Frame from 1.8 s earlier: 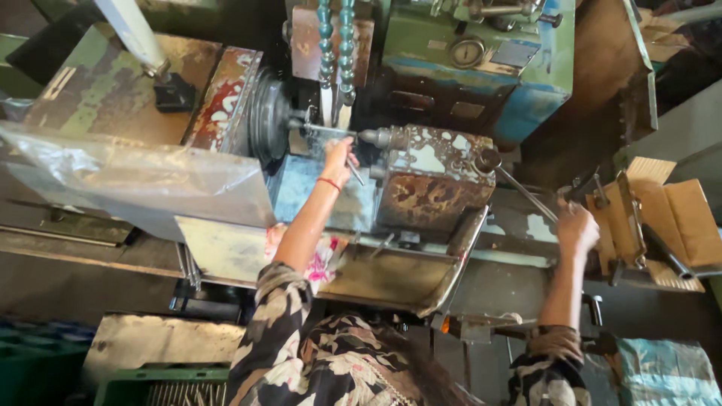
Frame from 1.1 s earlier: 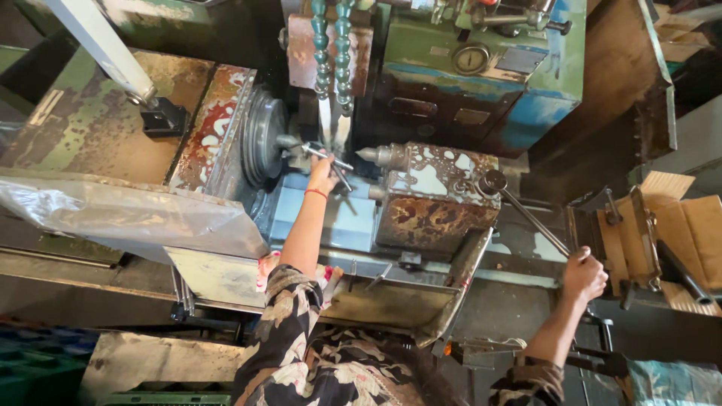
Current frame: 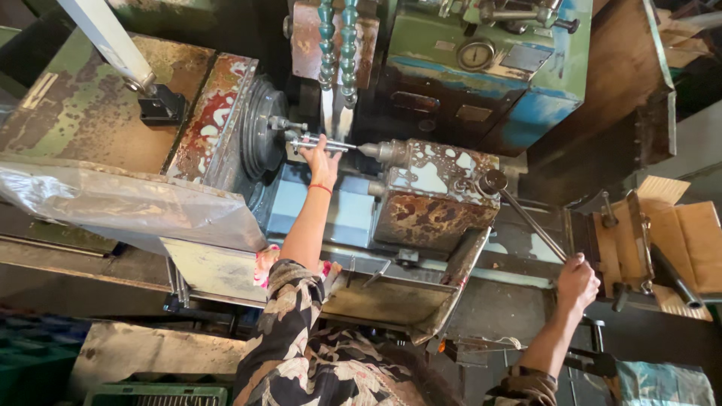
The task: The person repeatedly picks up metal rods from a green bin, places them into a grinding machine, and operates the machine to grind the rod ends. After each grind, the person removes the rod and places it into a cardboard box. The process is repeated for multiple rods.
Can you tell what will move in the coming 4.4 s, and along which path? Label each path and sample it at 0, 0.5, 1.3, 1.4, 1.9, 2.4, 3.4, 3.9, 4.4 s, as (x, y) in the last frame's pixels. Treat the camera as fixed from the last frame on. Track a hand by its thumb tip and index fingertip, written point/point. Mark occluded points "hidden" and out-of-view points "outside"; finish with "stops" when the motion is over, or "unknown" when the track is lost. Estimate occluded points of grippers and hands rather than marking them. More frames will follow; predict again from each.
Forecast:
steel rod: (322, 147) (328, 147) (226, 311) (219, 321) (195, 366) (174, 395) (240, 382) hidden hidden
ring-shaped metal drive clamp: (297, 142) (298, 124) (226, 312) (218, 322) (191, 370) (169, 400) (270, 384) (295, 378) (268, 390)
small metal tightening key: hidden hidden hidden hidden (225, 346) (211, 367) (317, 370) (335, 362) (303, 369)
left hand: (324, 128)/(306, 127) (320, 121)/(317, 127) (241, 302)/(227, 309) (232, 307)/(228, 316) (204, 341)/(213, 357) (180, 366)/(186, 390) (244, 377)/(244, 369) outside outside
right hand: (578, 250)/(575, 260) (494, 333)/(485, 339) (355, 297)/(350, 296) (305, 303)/(300, 307) (228, 336)/(227, 344) (198, 371)/(198, 368) (313, 371)/(315, 360) (332, 365)/(335, 357) (299, 374)/(299, 363)

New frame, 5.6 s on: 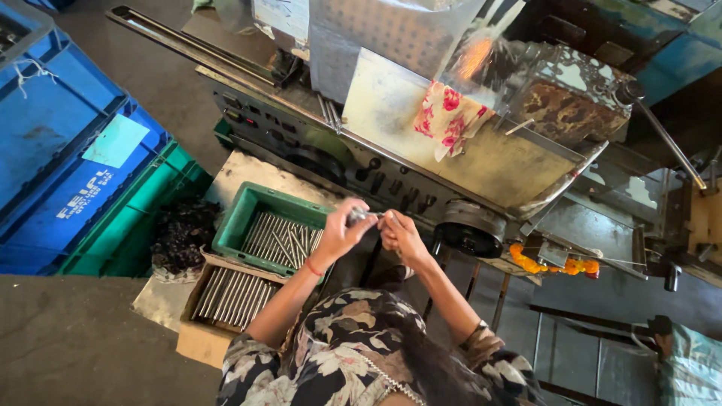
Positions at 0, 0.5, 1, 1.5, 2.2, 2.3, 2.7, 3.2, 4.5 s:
steel rod: (353, 218) (361, 220) (368, 216) (364, 236) (358, 248) (358, 249) (354, 249) (371, 243) (426, 196)
ring-shaped metal drive clamp: (359, 214) (364, 217) (373, 211) (371, 201) (377, 216) (379, 218) (384, 230) (390, 213) (446, 169)
small metal tightening key: (381, 215) (392, 228) (403, 229) (404, 226) (399, 243) (400, 246) (398, 260) (410, 232) (464, 200)
left hand: (375, 218)/(366, 211) (383, 218)/(375, 218) (388, 216)/(382, 215) (386, 205)/(381, 206) (387, 221)/(385, 224) (389, 226)/(387, 229) (396, 244)/(393, 242) (401, 219)/(398, 219) (465, 170)/(457, 172)
right hand: (390, 213)/(384, 229) (387, 230)/(392, 222) (400, 234)/(397, 233) (392, 234)/(398, 245) (389, 263)/(401, 261) (391, 269)/(402, 266) (396, 285)/(406, 283) (419, 226)/(413, 247) (458, 202)/(454, 217)

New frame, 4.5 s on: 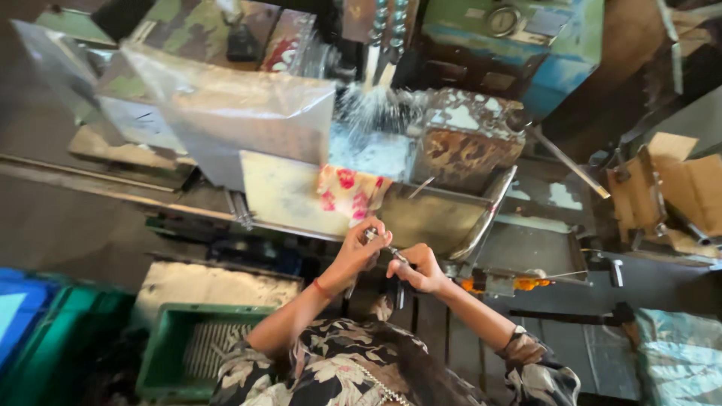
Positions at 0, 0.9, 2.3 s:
steel rod: (358, 268) (365, 137) (363, 113)
ring-shaped metal drive clamp: (370, 235) hidden (339, 107)
long steel tailstock lever: (570, 164) (551, 170) (558, 171)
left hand: (389, 232)/(382, 235) (365, 104)/(358, 97) (357, 101)/(337, 99)
right hand: (392, 264)/(395, 277) (589, 193)/(586, 211) (607, 193)/(602, 206)

